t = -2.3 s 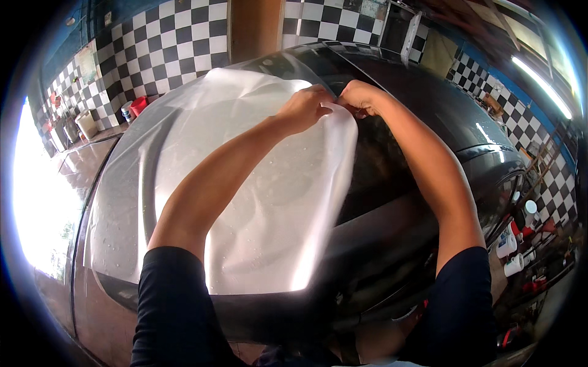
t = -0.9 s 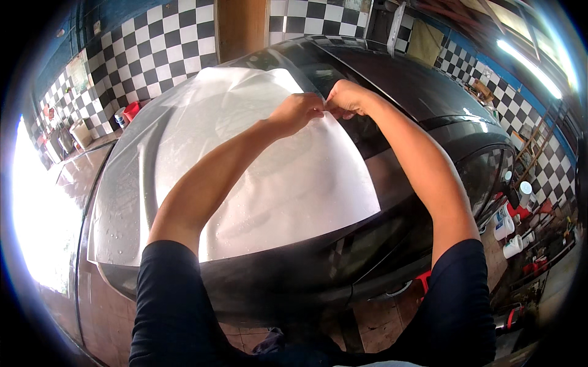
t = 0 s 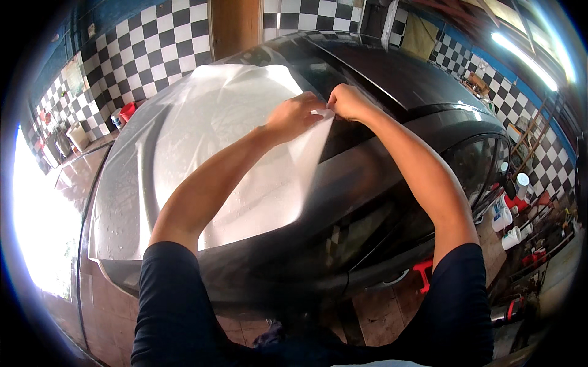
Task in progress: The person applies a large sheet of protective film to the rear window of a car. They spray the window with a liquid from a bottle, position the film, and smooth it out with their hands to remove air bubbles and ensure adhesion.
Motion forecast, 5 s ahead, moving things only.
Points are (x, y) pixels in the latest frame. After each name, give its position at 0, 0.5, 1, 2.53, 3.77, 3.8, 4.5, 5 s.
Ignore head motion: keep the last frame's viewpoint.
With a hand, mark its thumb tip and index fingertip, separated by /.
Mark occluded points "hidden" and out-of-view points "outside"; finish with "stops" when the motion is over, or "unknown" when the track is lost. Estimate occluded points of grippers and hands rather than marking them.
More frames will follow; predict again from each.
large protective film sheet with white backing: (216, 156) (214, 158) (219, 156) (219, 165) (229, 167) (228, 168) (227, 174) (230, 176)
left hand: (320, 116)/(322, 112) (314, 123)/(317, 118) (327, 128)/(326, 124) (332, 142)/(333, 140) (340, 159)/(344, 157) (342, 160)/(347, 158) (348, 176)/(353, 174) (343, 179)/(349, 177)
right hand: (331, 107)/(331, 109) (334, 113)/(336, 117) (343, 124)/(344, 125) (347, 139)/(350, 140) (354, 150)/(356, 155) (355, 151)/(356, 155) (357, 168)/(356, 172) (355, 177)/(356, 184)

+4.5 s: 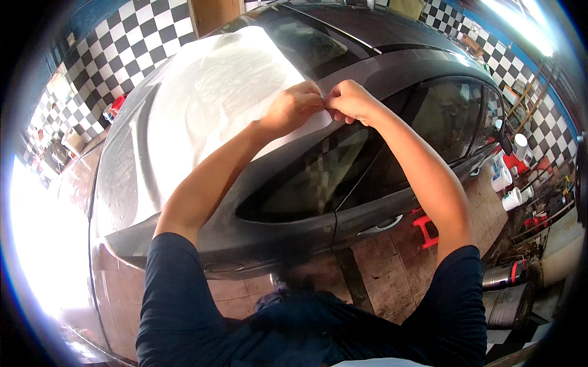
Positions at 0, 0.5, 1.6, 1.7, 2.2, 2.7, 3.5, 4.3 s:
large protective film sheet with white backing: (207, 119) (209, 120) (182, 129) (178, 128) (167, 135) (164, 130) (146, 137) (139, 167)
left hand: (318, 109)/(322, 106) (313, 112)/(318, 108) (225, 112)/(223, 114) (205, 118)/(204, 120) (151, 144)/(152, 145) (126, 168)/(126, 171) (132, 169)/(137, 168) (127, 241)/(131, 235)
right hand: (328, 103)/(328, 108) (326, 111)/(329, 118) (333, 109)/(339, 112) (338, 110)/(343, 112) (352, 110)/(356, 118) (348, 114)/(352, 122) (302, 94)/(327, 78) (166, 120)/(168, 106)

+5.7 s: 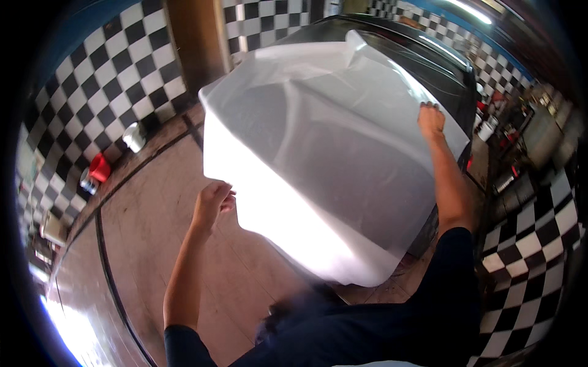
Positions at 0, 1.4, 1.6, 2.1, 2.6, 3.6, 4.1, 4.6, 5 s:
large protective film sheet with white backing: (335, 156) (330, 130) (329, 130) (329, 131) (321, 125) (325, 135) (320, 134) stops
left hand: (228, 184)/(232, 189) (284, 63)/(285, 63) (274, 60)/(277, 59) (254, 59)/(260, 57) (230, 67)/(236, 64) (241, 70)/(248, 81) (240, 72)/(260, 86) (240, 78)/(244, 78) (232, 83)/(232, 82)
right hand: (424, 110)/(424, 108) (429, 126)/(429, 124) (424, 138)/(423, 136) (439, 166)/(438, 160) (437, 196)/(437, 194) (436, 189)/(440, 198) (426, 179)/(420, 185) (422, 191)/(420, 197) (420, 189)/(420, 195)

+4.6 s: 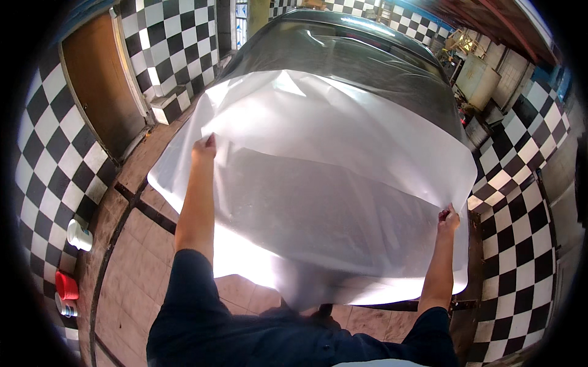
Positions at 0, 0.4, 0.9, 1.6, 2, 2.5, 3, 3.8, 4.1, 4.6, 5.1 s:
large protective film sheet with white backing: (326, 170) (322, 170) (324, 175) (328, 179) (323, 176) (304, 164) (304, 164) (304, 164) (304, 164) (304, 164) (310, 148)
left hand: (198, 132)/(202, 130) (188, 142)/(187, 140) (175, 171)/(175, 167) (185, 172)/(182, 169) (190, 176)/(186, 172) (209, 177)/(217, 173) (140, 204)/(144, 205) (168, 108)/(170, 111) (212, 66)/(215, 66) (256, 52)/(258, 45) (258, 50)/(261, 47)
right hand: (450, 202)/(451, 208) (449, 201)/(450, 206) (456, 208)/(456, 214) (460, 199)/(460, 208) (453, 196)/(448, 206) (297, 198)/(309, 195) (180, 179)/(185, 176) (157, 130)/(160, 127) (178, 103)/(180, 101) (217, 72)/(220, 69) (234, 59)/(236, 57)

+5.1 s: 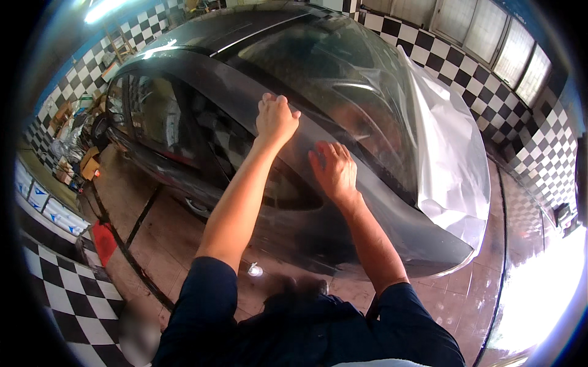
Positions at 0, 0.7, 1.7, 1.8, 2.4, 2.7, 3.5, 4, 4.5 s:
large protective film sheet with white backing: (404, 128) (394, 132) (392, 115) (391, 117) (393, 116) (389, 115) (396, 111) stops
left hand: (297, 111)/(285, 105) (297, 95)/(290, 101) (283, 82)/(278, 84) (287, 73)/(281, 75) (286, 84)/(281, 73) (283, 88)/(279, 78) (228, 249)/(223, 241) (256, 356)/(257, 359) (252, 356)/(250, 356)
right hand: (315, 154)/(321, 147) (282, 145)/(297, 123) (288, 122)/(290, 118) (293, 119)/(293, 114) (279, 138)/(281, 134) (279, 139)/(282, 136) (280, 283)/(277, 275) (266, 293)/(271, 278) (253, 272)/(262, 262)

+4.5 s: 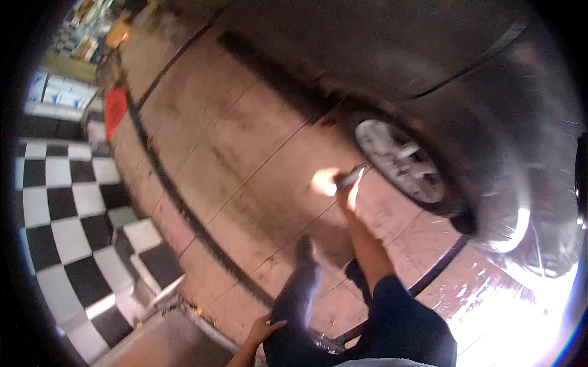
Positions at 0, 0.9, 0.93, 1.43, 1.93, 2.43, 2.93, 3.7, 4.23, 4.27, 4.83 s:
translucent spray bottle with grey trigger: (329, 182) hidden hidden hidden hidden hidden hidden (394, 231) (419, 267) stops

